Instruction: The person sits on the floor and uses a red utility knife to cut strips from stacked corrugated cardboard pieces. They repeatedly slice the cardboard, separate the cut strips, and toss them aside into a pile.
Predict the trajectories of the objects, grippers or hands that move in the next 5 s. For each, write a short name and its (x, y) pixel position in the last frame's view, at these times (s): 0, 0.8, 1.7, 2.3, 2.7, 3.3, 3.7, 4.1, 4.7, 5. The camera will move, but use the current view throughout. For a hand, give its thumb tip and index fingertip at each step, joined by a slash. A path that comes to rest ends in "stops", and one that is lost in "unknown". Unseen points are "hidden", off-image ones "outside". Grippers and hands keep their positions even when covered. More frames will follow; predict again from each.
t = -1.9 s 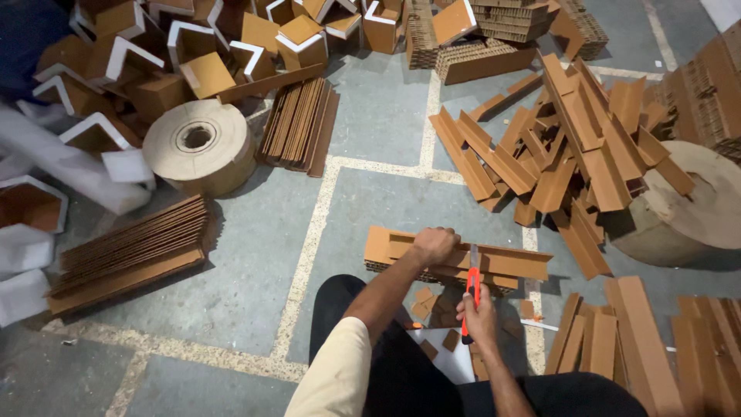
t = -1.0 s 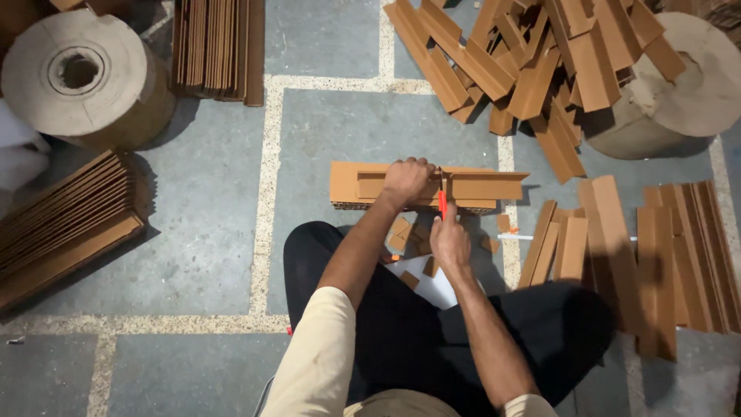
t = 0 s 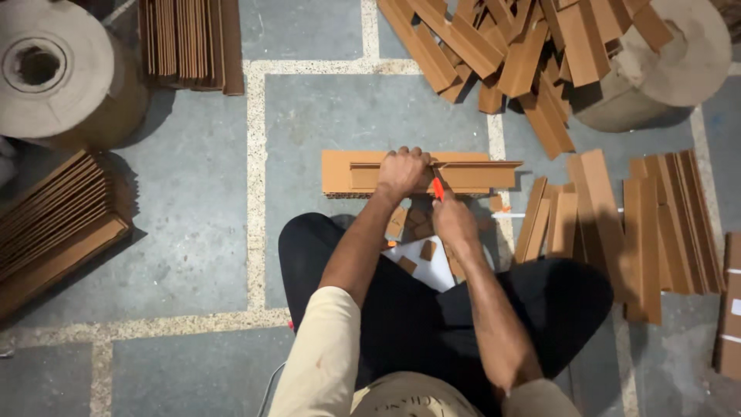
red utility knife: (439, 190) (450, 199) (450, 212) (478, 241) stops
angled cardboard strip: (437, 164) (438, 165) (433, 161) (437, 175) (434, 164) (537, 221) (501, 241) (511, 256) (500, 266) (489, 254)
left hand: (420, 166)/(420, 161) (428, 170)/(435, 161) (427, 165)/(429, 162) (400, 192)/(412, 164) (402, 189)/(413, 176) (481, 240)/(489, 223) (480, 257)/(489, 254) (472, 260)/(472, 246) (473, 279)/(476, 262) (468, 252)/(461, 250)
right hand: (437, 202)/(447, 197) (444, 209)/(455, 207) (450, 227)/(456, 211) (448, 192)/(450, 171) (446, 157)/(445, 157) (496, 228)/(491, 226) (487, 241)/(486, 243) (483, 250)/(482, 244) (483, 266)/(480, 265) (491, 269)/(494, 268)

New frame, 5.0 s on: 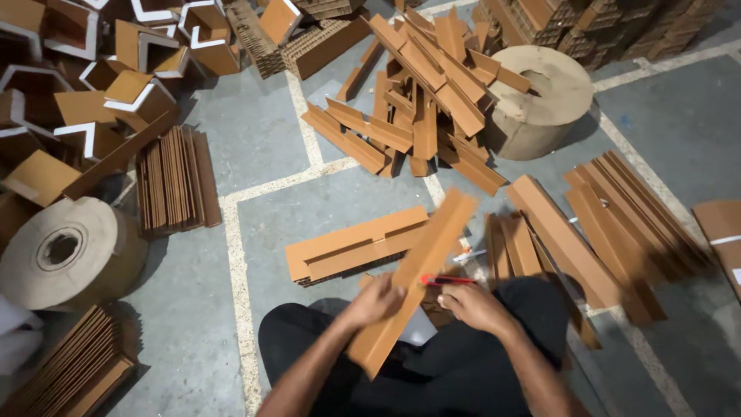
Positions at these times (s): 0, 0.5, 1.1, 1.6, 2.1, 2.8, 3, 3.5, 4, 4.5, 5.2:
notched cardboard template strip: (380, 248) (380, 248) (380, 248) (380, 248) (380, 248) (364, 254) (376, 251) (361, 249) (350, 246) (356, 240) (360, 240)
angled cardboard strip: (413, 281) (408, 134) (419, 87) (430, 43) stops
angled cardboard strip: hidden hidden (605, 242) (520, 116) (343, 177) (368, 223) (368, 219) (357, 232) (346, 233) (349, 227) (352, 227)
left hand: (407, 288)/(405, 290) (450, 164)/(426, 132) (350, 296)/(341, 271) (387, 339)/(377, 334) (400, 353)/(401, 352) (349, 274)/(347, 258) (330, 265)/(333, 251) (318, 255)/(319, 244) (283, 254)/(267, 247) (277, 248)/(273, 247) (277, 249)/(275, 245)
right hand: (444, 301)/(449, 301) (492, 275)/(495, 265) (565, 267)/(585, 245) (539, 212)/(550, 185) (399, 191)/(396, 170) (396, 215)/(390, 211) (389, 216)/(383, 211) (387, 224)/(386, 218) (409, 230)/(422, 217) (410, 218)/(412, 212) (412, 222)/(421, 213)

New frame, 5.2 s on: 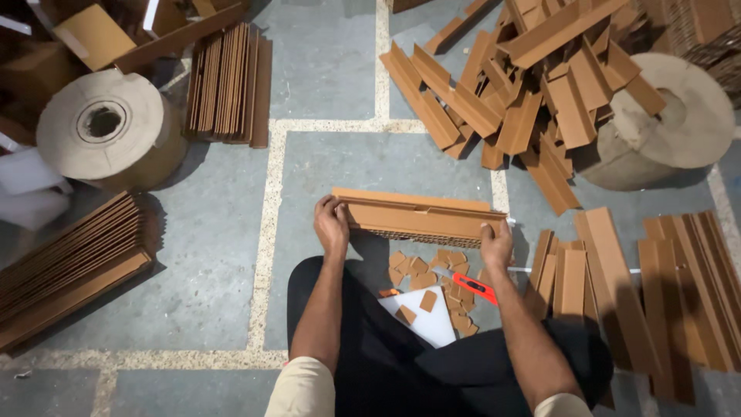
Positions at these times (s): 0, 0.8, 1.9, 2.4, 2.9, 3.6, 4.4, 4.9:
red utility knife: (475, 287) (465, 283) (455, 264) (442, 237) (435, 236) (438, 238) (453, 241) (453, 242)
notched cardboard template strip: (420, 219) (417, 215) (437, 218) stops
angled cardboard strip: (423, 206) (419, 204) (438, 207) (437, 207) (436, 206) (436, 208) stops
left hand: (340, 204)/(338, 199) (325, 213)/(313, 198) (416, 209)/(419, 206) (425, 211)/(418, 206) (427, 212)/(423, 204) (418, 214)/(421, 208) (429, 212)/(431, 205) (429, 213)/(431, 208)
right hand: (485, 221)/(496, 213) (469, 288)/(475, 280) (448, 262)/(452, 259) (437, 247)/(447, 235) (430, 247)/(442, 243) (436, 246)/(444, 244) (447, 248)/(458, 245) (448, 250)/(457, 246)

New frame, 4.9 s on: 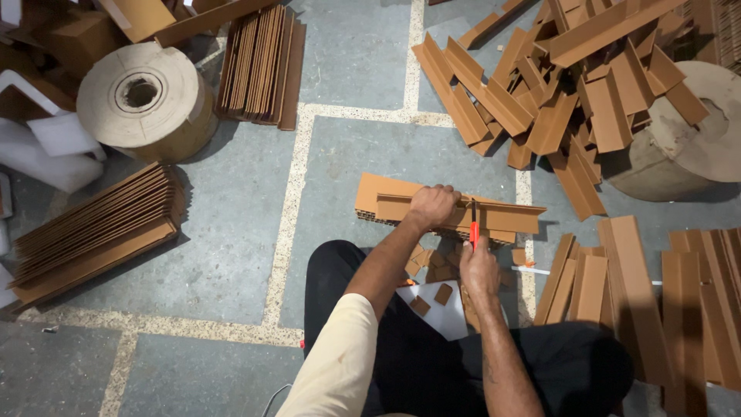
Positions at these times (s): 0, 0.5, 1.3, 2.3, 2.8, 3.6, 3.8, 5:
red utility knife: (475, 235) (474, 236) (472, 237) (466, 222) (471, 282) (486, 279) stops
angled cardboard strip: (463, 204) (463, 203) (463, 202) (461, 205) (462, 208) (477, 173) (511, 176) (478, 263)
left hand: (452, 204)/(454, 200) (452, 202)/(455, 198) (453, 200)/(456, 198) (453, 211)/(459, 202) (455, 210)/(461, 203) (431, 215)/(441, 205) (432, 217)/(444, 204) (462, 279)/(463, 282)
right hand: (467, 243)/(477, 240) (465, 243)/(475, 240) (465, 242)/(477, 239) (462, 228)/(473, 227) (469, 288)/(472, 276) (499, 180)/(493, 172) (541, 195)/(541, 174) (470, 276)/(473, 286)

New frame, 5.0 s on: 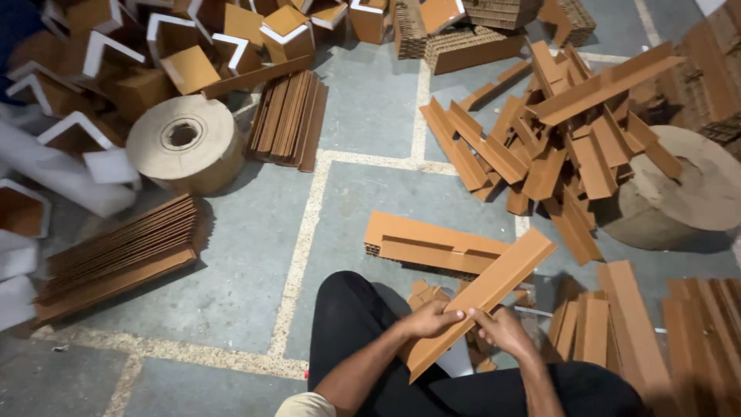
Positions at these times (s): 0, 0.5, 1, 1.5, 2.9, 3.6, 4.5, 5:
angled cardboard strip: (478, 299) (484, 301) (482, 299) (485, 297) (477, 298) (451, 265) (575, 130) (591, 141)
left hand: (462, 314)/(464, 319) (467, 317)/(467, 319) (463, 318)/(463, 326) (466, 315)/(467, 324) (467, 311)/(472, 316) (443, 286)/(445, 271) (446, 283)/(450, 270) (446, 288)/(451, 278)
right hand: (470, 311)/(474, 323) (472, 315)/(478, 332) (471, 315)/(474, 325) (472, 316)/(475, 327) (482, 308)/(483, 320) (452, 344)/(453, 329) (562, 172)/(559, 160) (609, 199)/(619, 175)

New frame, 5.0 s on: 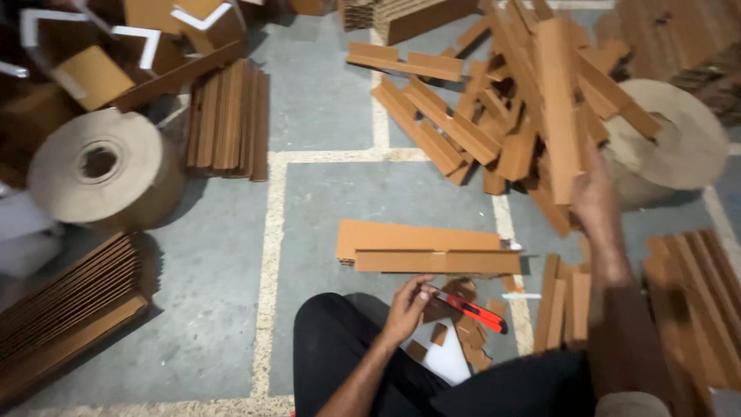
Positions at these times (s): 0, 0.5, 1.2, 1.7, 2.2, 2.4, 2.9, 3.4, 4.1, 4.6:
notched cardboard template strip: (439, 261) (439, 261) (439, 261) (439, 261) (439, 261) (439, 261) (439, 261) (437, 257) (438, 287) (425, 252)
angled cardboard strip: (560, 114) (558, 154) (540, 157) (556, 93) hidden hidden hidden hidden hidden hidden
angled cardboard strip: hidden hidden hidden hidden hidden hidden hidden (645, 272) (420, 247) (423, 237)
left hand: (428, 292)/(431, 278) (434, 298)/(438, 286) (435, 298)/(437, 288) (437, 298)/(439, 288) (443, 302)/(445, 292) (447, 304)/(449, 294) (441, 303)/(438, 290) (384, 262)/(389, 247) (390, 279)/(399, 269) (356, 248)/(333, 227)
right hand: (584, 175)/(591, 148) (569, 206)/(572, 179) (562, 198)/(564, 184) (549, 158)/(565, 145) (629, 304)/(630, 297) (589, 370)/(593, 362) (570, 364)/(582, 353) (649, 316)/(673, 309) (448, 253)/(451, 231) (485, 248)/(503, 228)

